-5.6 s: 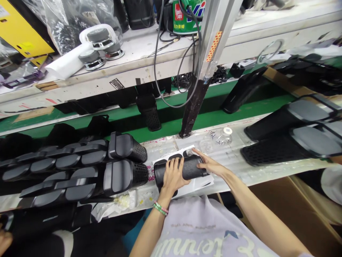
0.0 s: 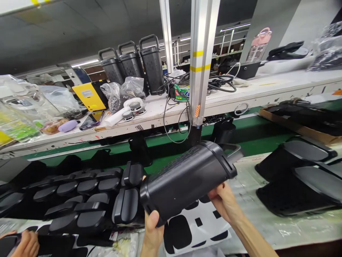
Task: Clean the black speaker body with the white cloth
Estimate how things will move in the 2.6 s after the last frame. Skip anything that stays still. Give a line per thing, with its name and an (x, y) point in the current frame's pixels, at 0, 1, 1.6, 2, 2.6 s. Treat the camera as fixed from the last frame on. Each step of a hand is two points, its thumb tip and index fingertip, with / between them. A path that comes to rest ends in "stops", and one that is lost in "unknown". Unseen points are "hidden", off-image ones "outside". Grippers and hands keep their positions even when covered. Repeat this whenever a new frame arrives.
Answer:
black speaker body with handle: (187, 180) (187, 194) (186, 205) (187, 208) (187, 203)
white cloth: hidden hidden hidden (215, 184) (207, 158)
right hand: (218, 186)/(211, 179) (211, 176)/(198, 178) (207, 185)/(198, 180) (202, 200)/(190, 194) (204, 175)/(196, 167)

